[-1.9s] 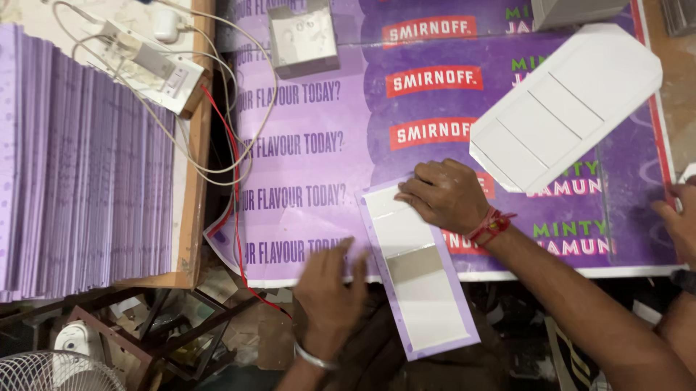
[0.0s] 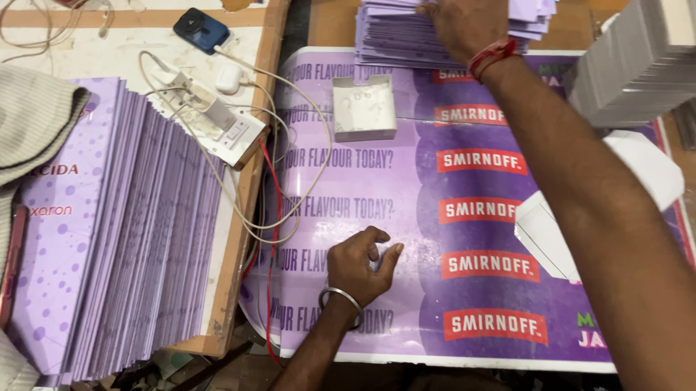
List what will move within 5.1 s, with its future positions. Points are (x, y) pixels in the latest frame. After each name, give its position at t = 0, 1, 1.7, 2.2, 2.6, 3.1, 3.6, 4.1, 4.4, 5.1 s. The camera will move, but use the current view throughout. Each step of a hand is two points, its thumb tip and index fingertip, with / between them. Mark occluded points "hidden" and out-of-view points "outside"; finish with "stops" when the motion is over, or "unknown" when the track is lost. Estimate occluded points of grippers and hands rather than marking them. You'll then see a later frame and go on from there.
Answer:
purple-edged box cover with white panels: (598, 204) (517, 309) (474, 334) (437, 283) (434, 290) (438, 299) (445, 301) (440, 298) (444, 289) (414, 323)
left hand: (398, 245)/(385, 241) (442, 294)/(419, 270) (394, 341)/(400, 307) (370, 278)/(373, 253) (370, 273)/(371, 254) (470, 312)/(418, 256) (466, 324)/(412, 260) outside/(451, 385) outside/(397, 380) (376, 318)/(388, 283)

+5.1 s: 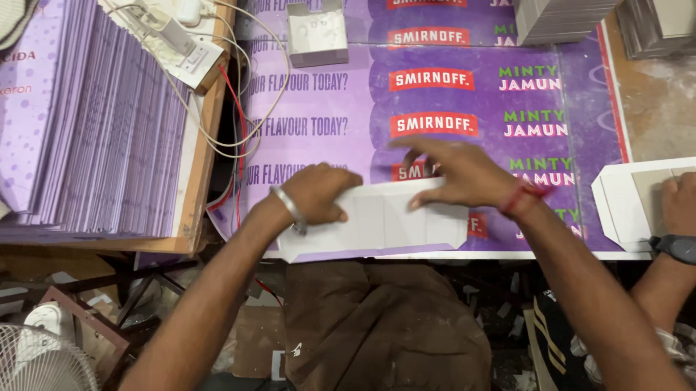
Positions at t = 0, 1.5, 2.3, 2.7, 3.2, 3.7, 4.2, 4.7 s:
purple-edged box cover with white panels: (375, 220) (376, 236) (374, 234) (377, 241) (376, 237) (379, 249) stops
left hand: (343, 221)/(354, 192) (369, 230)/(339, 195) (324, 177)/(291, 130) (324, 182)/(327, 131) (346, 190)/(322, 156) (348, 196)/(340, 168) (392, 200)/(355, 152) (365, 293)/(334, 256)
right hand: (413, 210)/(399, 147) (395, 238)/(411, 226) (383, 176)/(388, 151) (382, 178)/(384, 154) (381, 174)/(387, 135) (378, 186)/(382, 172) (379, 184)/(380, 164) (378, 186)/(383, 156)

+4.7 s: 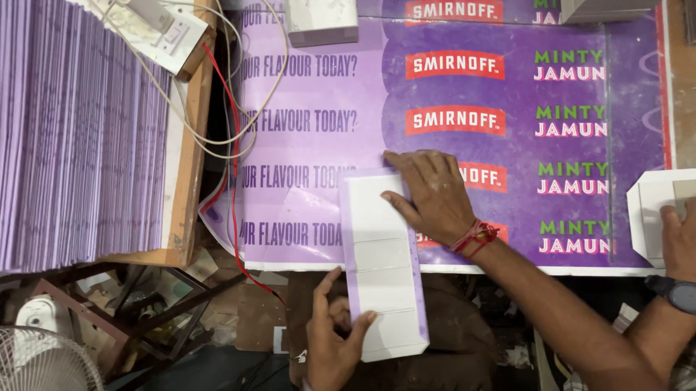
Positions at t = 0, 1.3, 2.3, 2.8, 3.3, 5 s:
purple-edged box cover with white panels: (384, 264) (383, 244) (407, 255) (406, 259) (403, 265) hidden
left hand: (370, 311)/(337, 268) (333, 193)/(308, 153) (362, 204)/(356, 174) (362, 203)/(365, 182) (375, 225)/(347, 192) (376, 150)/(361, 146)
right hand: (388, 193)/(394, 159) (561, 208)/(566, 195) (400, 186)/(411, 147) (398, 188)/(402, 181) (403, 188)/(403, 184) unknown

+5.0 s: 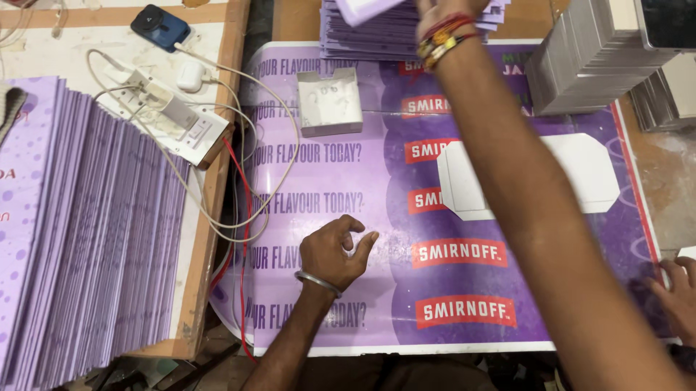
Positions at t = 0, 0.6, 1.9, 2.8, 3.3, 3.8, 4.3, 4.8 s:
purple-edged box cover with two grey panels: (529, 176) (529, 176) (422, 323) (388, 282) (388, 283) (380, 295) (396, 230) (385, 274)
left hand: (375, 235)/(360, 231) (376, 236)/(359, 232) (385, 345)/(377, 273) (339, 281)/(336, 259) (413, 299)/(359, 246) (437, 384)/(428, 371) (377, 331)/(345, 300) (346, 288)/(347, 255)

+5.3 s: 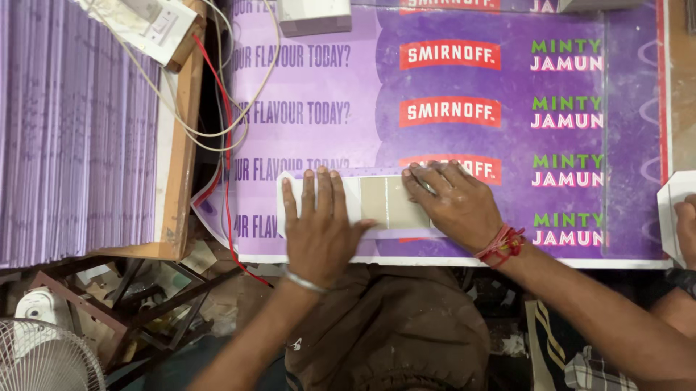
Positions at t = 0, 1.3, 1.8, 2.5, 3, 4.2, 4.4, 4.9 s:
purple-edged box cover with two grey panels: (381, 203) (370, 204) (368, 196) (374, 203) (369, 198) (383, 231) stops
left hand: (375, 218)/(333, 171) (347, 223)/(336, 195) (351, 233)/(340, 191) (323, 154)/(303, 111) (326, 142)/(286, 78) (351, 178)/(339, 142) (352, 178)/(341, 142) (358, 170)/(349, 147)
right hand: (421, 189)/(407, 171) (408, 201)/(407, 180) (416, 260)/(394, 175) (392, 133)/(395, 106) (378, 124)/(378, 76) (389, 170)/(388, 128) (387, 168)/(389, 133) (388, 160)/(385, 139)

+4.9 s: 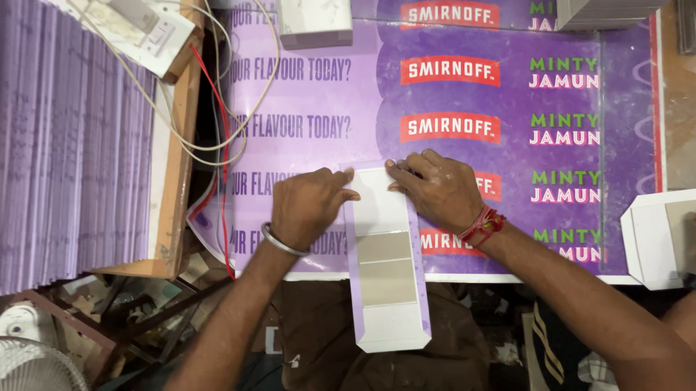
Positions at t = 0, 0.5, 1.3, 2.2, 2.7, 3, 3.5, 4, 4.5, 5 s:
purple-edged box cover with two grey panels: (387, 256) (383, 260) (402, 225) (400, 236) (402, 231) (403, 232) (398, 238) (398, 245) (403, 246) (404, 244)
left hand: (360, 194)/(352, 171) (357, 217)/(326, 181) (363, 247)/(368, 201) (374, 141)/(359, 140) (370, 165)/(358, 120) (369, 161)/(356, 120) (377, 172)/(343, 124) (371, 191)/(362, 155) (372, 185)/(365, 162) (363, 212)/(339, 182)
right hand: (391, 184)/(388, 164) (388, 187)/(399, 175) (436, 296)/(436, 269) (409, 206)/(422, 168) (420, 182)/(436, 149) (420, 182)/(439, 147) (415, 182)/(433, 145) (406, 189)/(422, 134) (410, 174)/(411, 157) (414, 173)/(415, 161)

